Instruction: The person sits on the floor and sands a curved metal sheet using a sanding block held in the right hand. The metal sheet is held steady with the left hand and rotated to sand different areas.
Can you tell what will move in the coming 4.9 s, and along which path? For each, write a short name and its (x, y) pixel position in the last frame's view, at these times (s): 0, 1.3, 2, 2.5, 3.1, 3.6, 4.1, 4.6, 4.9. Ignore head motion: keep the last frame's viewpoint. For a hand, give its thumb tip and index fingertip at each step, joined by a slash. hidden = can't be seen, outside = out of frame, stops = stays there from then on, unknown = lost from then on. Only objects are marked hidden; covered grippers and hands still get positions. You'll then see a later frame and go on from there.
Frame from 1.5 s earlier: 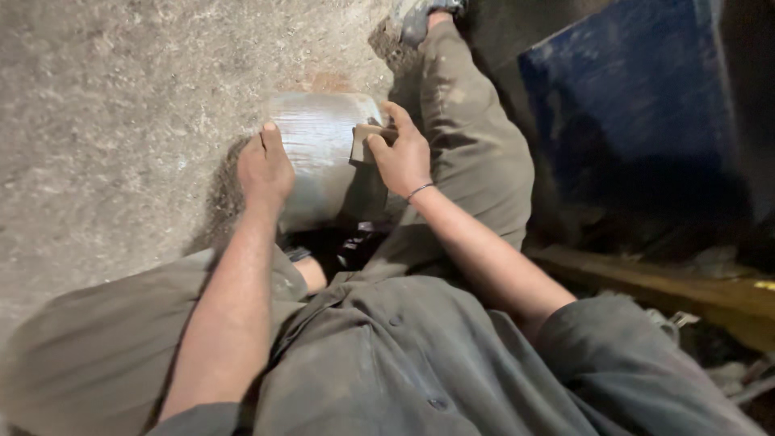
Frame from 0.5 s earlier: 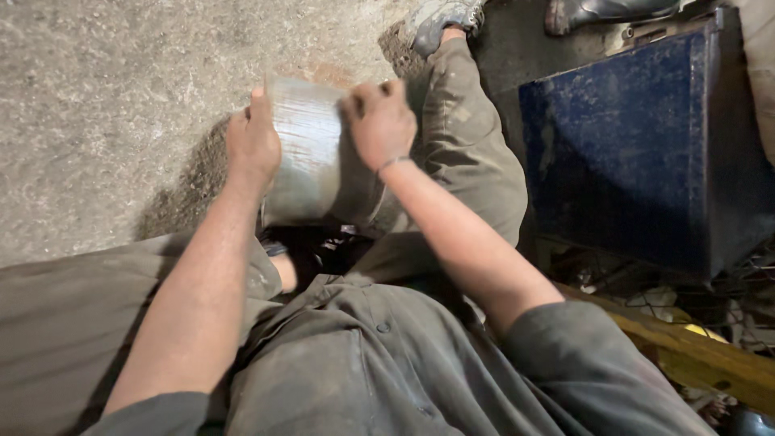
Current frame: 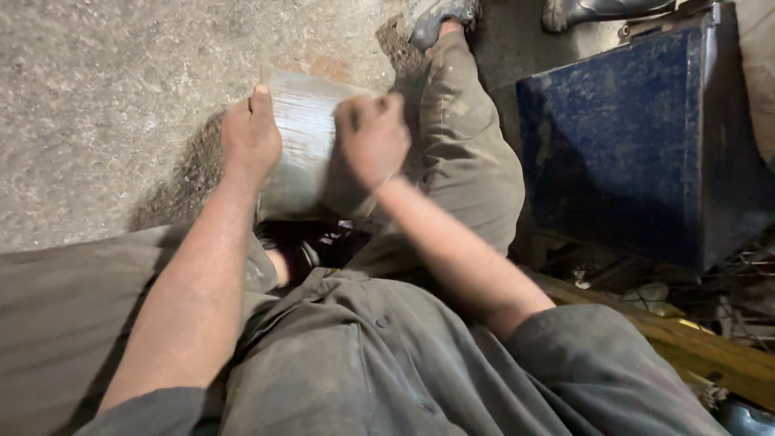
small brown sanding block: (349, 119) (320, 114) (341, 64) (331, 75) (321, 73) (340, 69) (273, 84) (269, 112) (269, 78)
left hand: (261, 86)/(271, 111) (252, 88)/(265, 107) (268, 100)/(270, 125) (270, 104)/(267, 134) (260, 105)/(260, 133) (250, 103)/(255, 134) stops
right hand: (342, 109)/(348, 103) (317, 109)/(325, 101) (323, 63)/(335, 66) (322, 69)/(330, 73) (311, 79)/(318, 79) (327, 66)/(335, 69) (265, 80)/(277, 80) (262, 102)/(271, 96) (262, 78)/(269, 70)

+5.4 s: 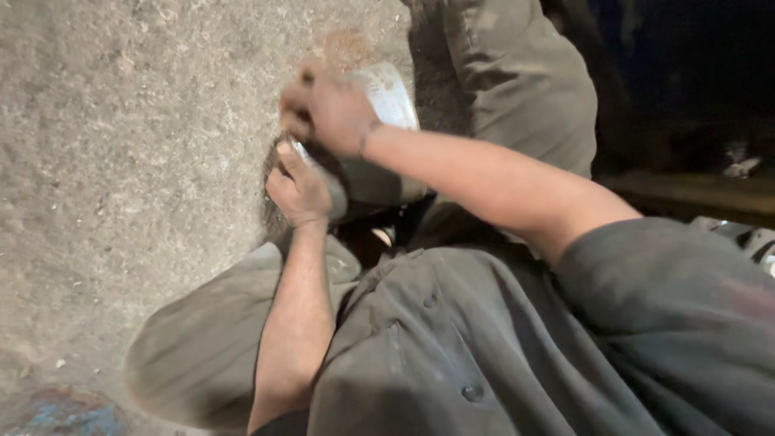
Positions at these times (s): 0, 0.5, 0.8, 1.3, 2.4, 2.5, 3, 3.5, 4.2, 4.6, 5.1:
curved silver metal sheet (cylinder): (356, 140) (354, 142) (356, 146) (353, 140) (360, 137) (361, 137) (362, 138) (363, 131) (373, 127) stops
small brown sanding block: (297, 117) (299, 149) (289, 104) (283, 102) (315, 132) (303, 106) (309, 121) (315, 126) (341, 75) (362, 94) (391, 73)
left hand: (287, 148)/(304, 153) (283, 151)/(303, 154) (284, 150)/(303, 157) (283, 150)/(305, 164) (285, 146)/(307, 155) (286, 145)/(311, 159) (290, 142)/(313, 158) (294, 137)/(316, 155) (311, 130)/(328, 147) stops
right hand: (292, 124)/(290, 109) (306, 157)/(294, 144) (284, 113)/(285, 100) (274, 107)/(283, 94) (305, 132)/(313, 117) (294, 114)/(305, 99) (299, 122)/(309, 109) (304, 125)/(314, 114) (330, 81)/(340, 67) (348, 103)/(357, 91) (373, 77)/(385, 64)

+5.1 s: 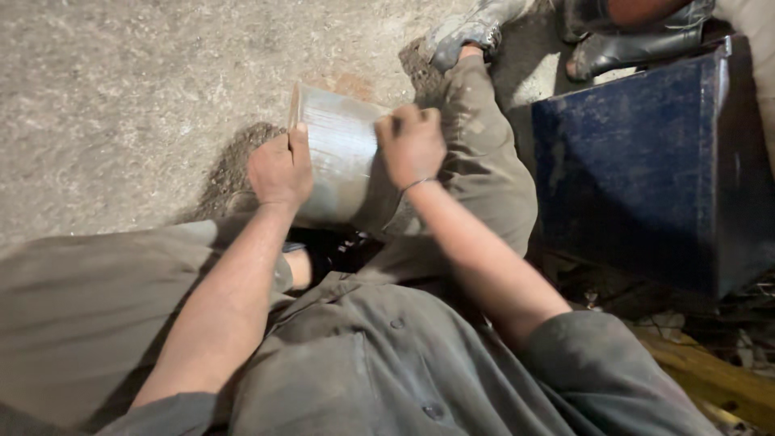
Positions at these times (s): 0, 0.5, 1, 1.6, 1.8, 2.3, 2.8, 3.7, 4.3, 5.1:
small brown sanding block: (390, 127) (381, 125) (363, 116) (304, 111) (368, 95) (361, 98) (368, 101) (355, 105) (371, 99) (335, 100)
left hand: (301, 130)/(298, 154) (294, 127)/(296, 152) (292, 128)/(299, 155) (322, 148)/(305, 161) (323, 149)/(306, 161) (312, 148)/(304, 161) (307, 146)/(303, 161) stops
right hand: (375, 122)/(388, 118) (366, 117)/(380, 115) (354, 107)/(366, 104) (304, 105)/(316, 99) (352, 92)/(365, 84) (346, 95)/(361, 86) (351, 97)/(366, 91) (339, 98)/(353, 93) (355, 96)/(366, 95) (327, 98)/(337, 94)

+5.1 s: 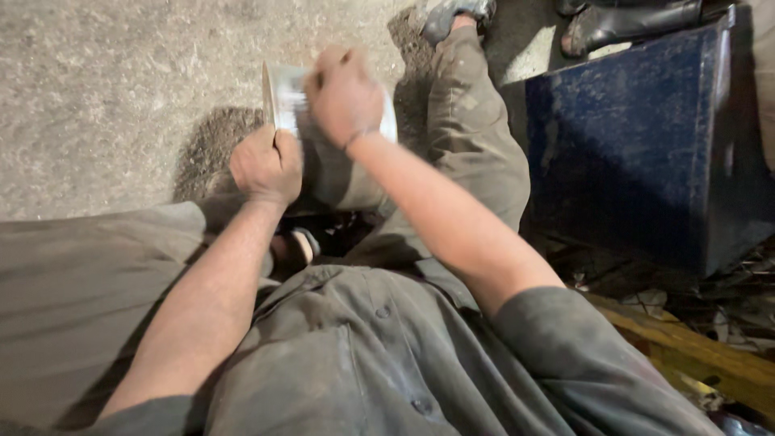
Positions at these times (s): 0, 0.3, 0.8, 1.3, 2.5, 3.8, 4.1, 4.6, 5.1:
small brown sanding block: (316, 82) (325, 79) (352, 99) (310, 88) (356, 70) (355, 91) (326, 107) (342, 74) (353, 67)
right hand: (307, 80)/(318, 77) (308, 78)/(322, 73) (341, 94)/(353, 92) (311, 84)/(327, 76) (347, 64)/(357, 63) (346, 91)/(357, 89) (324, 99)/(335, 96) (336, 79)/(345, 78) (342, 62)/(350, 63)

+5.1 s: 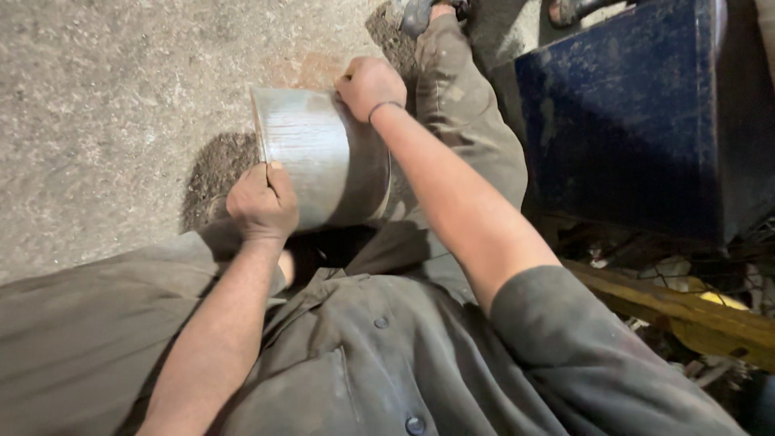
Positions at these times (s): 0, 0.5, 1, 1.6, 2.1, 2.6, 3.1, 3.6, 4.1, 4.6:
curved silver metal sheet (cylinder): (325, 157) (321, 161) (321, 160) (309, 161) (313, 160) (311, 162) (305, 157) stops
small brown sanding block: (343, 84) (306, 88) (330, 81) (318, 135) (307, 155) (325, 164) (339, 135) (362, 123) (358, 121) (341, 136)
left hand: (276, 164)/(276, 179) (272, 164)/(273, 181) (270, 164)/(270, 181) (256, 156)/(265, 171) (259, 157)/(267, 173) (259, 157)/(268, 173) (253, 151)/(263, 165) (251, 146)/(262, 161) (251, 143)/(262, 159) (238, 136)/(259, 149)
right hand: (331, 81)/(339, 80) (315, 83)/(321, 80) (314, 84)/(324, 83) (316, 127)/(330, 122) (308, 148)/(319, 141) (319, 153)/(329, 148) (328, 133)/(340, 126) (343, 119)/(355, 115) (344, 118)/(353, 113) (331, 132)/(340, 125)

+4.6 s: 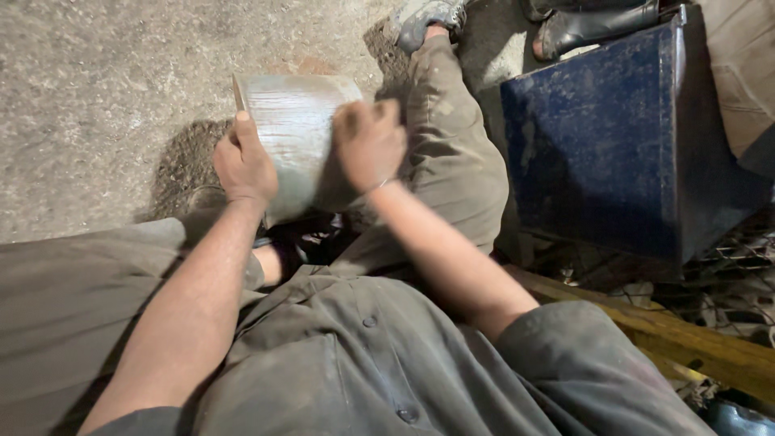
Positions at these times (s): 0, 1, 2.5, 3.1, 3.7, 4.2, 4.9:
curved silver metal sheet (cylinder): (305, 145) (305, 143) (311, 146) (315, 145) stops
small brown sanding block: (345, 124) (279, 147) (299, 131) (316, 134) (303, 131) (341, 137) (332, 133)
left hand: (244, 113)/(259, 130) (241, 117)/(259, 126) (297, 181)/(255, 152) (294, 194)/(251, 158) (294, 196)/(260, 170) (295, 199)/(265, 171) (295, 194)/(273, 168)
right hand: (336, 119)/(346, 113) (277, 136)/(287, 129) (298, 141)/(298, 120) (315, 144)/(309, 128) (299, 143)/(298, 126) (335, 149)/(334, 128) (321, 132)/(334, 122)

